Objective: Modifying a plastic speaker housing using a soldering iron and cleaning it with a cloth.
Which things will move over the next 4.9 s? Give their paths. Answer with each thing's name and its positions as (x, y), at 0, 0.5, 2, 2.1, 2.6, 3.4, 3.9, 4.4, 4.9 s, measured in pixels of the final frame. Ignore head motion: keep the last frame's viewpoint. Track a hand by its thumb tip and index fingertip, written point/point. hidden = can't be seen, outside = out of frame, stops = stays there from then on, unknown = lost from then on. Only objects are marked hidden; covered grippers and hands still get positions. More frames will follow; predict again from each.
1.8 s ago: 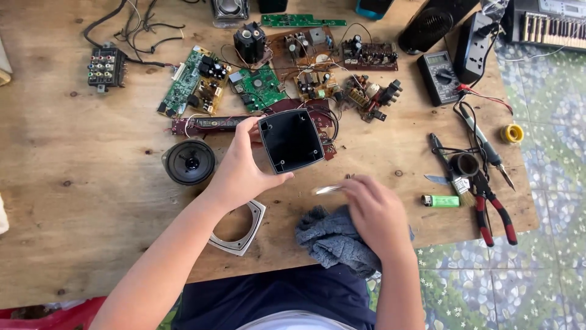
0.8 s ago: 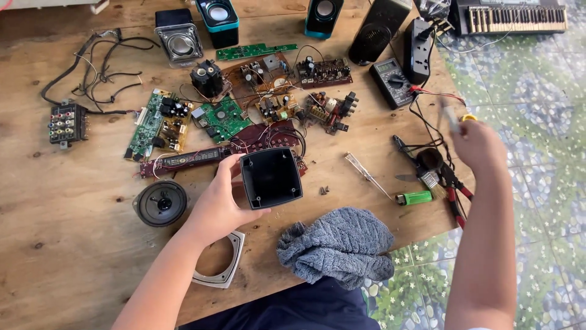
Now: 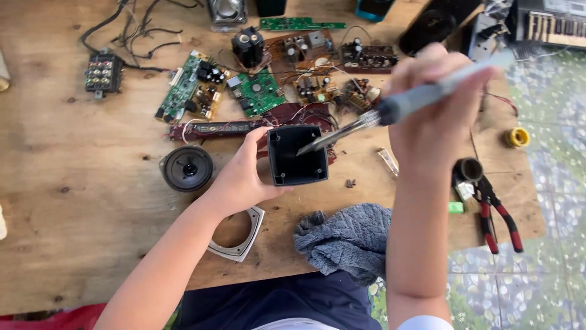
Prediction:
black plastic speaker housing: (296, 156) (289, 147) (287, 151) (287, 151) (287, 150) (285, 146) (286, 147) (280, 147) (281, 151)
blue-grey soldering iron: (412, 99) (349, 82) (321, 102) (323, 101) (325, 104) (359, 104) (343, 109) (326, 113) (331, 106)
left hand: (292, 191)/(268, 129) (284, 181)/(265, 121) (289, 188)/(271, 122) (287, 186)/(275, 124) (284, 183)/(272, 123) (281, 180)/(268, 122) (284, 181)/(268, 125) (291, 180)/(266, 118) (293, 186)/(270, 120)
right hand: (484, 75)/(427, 81) (364, 82)/(352, 91) (323, 104)/(321, 107) (327, 103)/(325, 106) (325, 108)/(319, 109) (392, 100)/(372, 100) (368, 110)/(351, 108) (330, 120)/(326, 113) (336, 105)/(330, 106)

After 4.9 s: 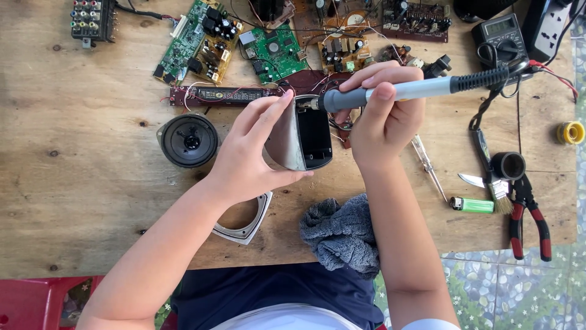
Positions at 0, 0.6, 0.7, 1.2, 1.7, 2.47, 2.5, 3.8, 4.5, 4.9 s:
black plastic speaker housing: (299, 134) (300, 131) (300, 131) (302, 135) (303, 134) (304, 135) (304, 136) (305, 134) (300, 127) (300, 118)
blue-grey soldering iron: (394, 93) (439, 83) (443, 84) (428, 78) (400, 69) (414, 72) (416, 72) (408, 69) (442, 71) (445, 98)
left hand: (310, 176)/(290, 94) (309, 175)/(284, 94) (309, 174)/(283, 92) (306, 177)/(282, 100) (305, 179)/(281, 100) (300, 182)/(281, 106) (300, 182)/(281, 105) (305, 177)/(290, 95) (304, 169)/(278, 90) (305, 163)/(268, 96)
right hand: (387, 85)/(373, 84) (467, 69)/(430, 72) (464, 72)/(429, 75) (435, 65)/(410, 76) (401, 59)/(379, 68) (429, 58)/(403, 67) (431, 58)/(406, 66) (407, 56)/(389, 64) (462, 54)/(434, 71) (482, 89)/(445, 91)

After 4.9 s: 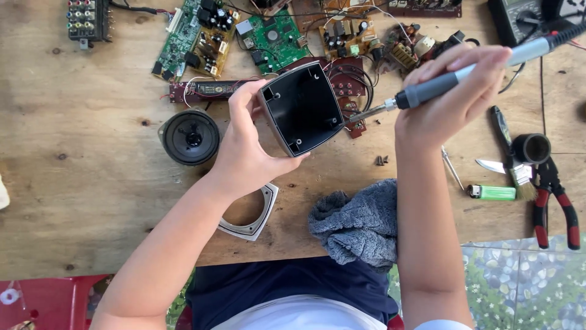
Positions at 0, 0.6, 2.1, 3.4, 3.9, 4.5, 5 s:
blue-grey soldering iron: (458, 78) (449, 83) (421, 86) (454, 84) (420, 83) (447, 91) (416, 101)
right hand: (501, 65)/(458, 70) (459, 72)/(432, 81) (410, 75)/(397, 85) (462, 73)/(435, 82) (409, 67)/(400, 85) (446, 74)/(426, 85) (399, 87)/(393, 102)

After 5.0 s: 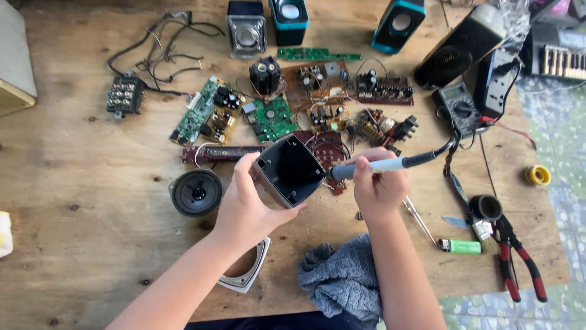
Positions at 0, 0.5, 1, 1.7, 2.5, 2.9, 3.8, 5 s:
black plastic speaker housing: (287, 171) (285, 170) (294, 176) (285, 171) (291, 178) (293, 180) (298, 185) (294, 179)
blue-grey soldering iron: (375, 167) (407, 172) (371, 164) (352, 164) (346, 163) (346, 164) (363, 165) (355, 164)
left hand: (302, 204)/(257, 153) (296, 203)/(253, 154) (295, 206)/(265, 154) (299, 204)/(254, 153) (294, 211)/(265, 157) (293, 214)/(270, 161) (298, 215)/(280, 167) (296, 212)/(270, 160)
right hand: (362, 156)/(360, 167) (400, 160)/(393, 162) (360, 158)/(356, 159) (336, 161)/(338, 158) (328, 158)/(330, 161) (327, 161)/(331, 162) (345, 158)/(345, 166) (336, 160)/(337, 157)

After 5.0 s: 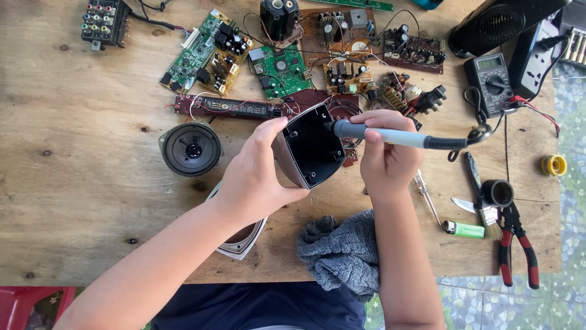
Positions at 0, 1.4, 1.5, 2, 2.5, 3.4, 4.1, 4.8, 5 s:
black plastic speaker housing: (309, 147) (312, 151) (312, 151) (308, 146) (306, 139) (314, 150) (306, 138) (299, 132) (300, 132)
blue-grey soldering iron: (389, 137) (403, 131) (405, 131) (376, 136) (378, 131) (404, 123) (389, 119) (378, 126) (368, 126)
left hand: (306, 184)/(284, 121) (303, 182)/(296, 129) (305, 181)/(299, 132) (303, 182)/(290, 123) (306, 171)/(278, 115) (304, 181)/(303, 132) (306, 171)/(281, 116) (307, 175)/(264, 113) (310, 173)/(264, 112)
right hand: (368, 129)/(365, 125) (391, 116)/(381, 129) (394, 116)/(384, 128) (357, 126)/(355, 135) (360, 126)/(358, 121) (390, 114)/(380, 122) (377, 111)/(367, 120) (362, 120)/(355, 121) (352, 124)/(346, 119)

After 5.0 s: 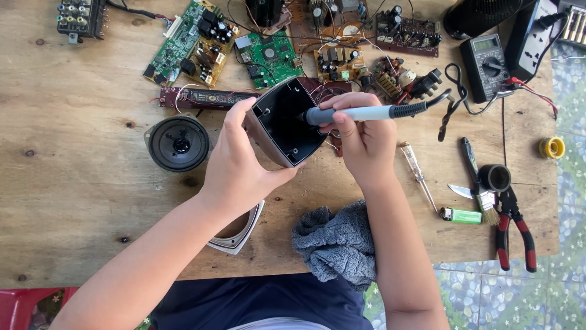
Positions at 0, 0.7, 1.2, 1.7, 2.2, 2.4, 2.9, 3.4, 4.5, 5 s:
black plastic speaker housing: (287, 122) (288, 122) (290, 121) (300, 133) (302, 138) (302, 138) (302, 135) (300, 133) (305, 134) (307, 136)
blue-grey soldering iron: (357, 114) (387, 116) (395, 124) (393, 119) (407, 124) (396, 122) (381, 118) (374, 117) (365, 122) (361, 124)
left hand: (300, 164)/(249, 102) (300, 167)/(251, 101) (296, 162)/(261, 90) (293, 175)/(278, 94) (295, 179)/(281, 95) (294, 180)/(283, 95) (295, 175)/(280, 92) (294, 172)/(276, 92) (298, 177)/(283, 99) (300, 178)/(291, 101)
right hand: (341, 112)/(335, 107) (373, 110)/(371, 100) (399, 121)/(385, 110) (394, 115)/(379, 108) (413, 122)/(398, 110) (395, 120)/(383, 111) (374, 114)/(366, 108) (356, 113)/(352, 109) (345, 119)/(339, 116) (343, 119)/(338, 119)

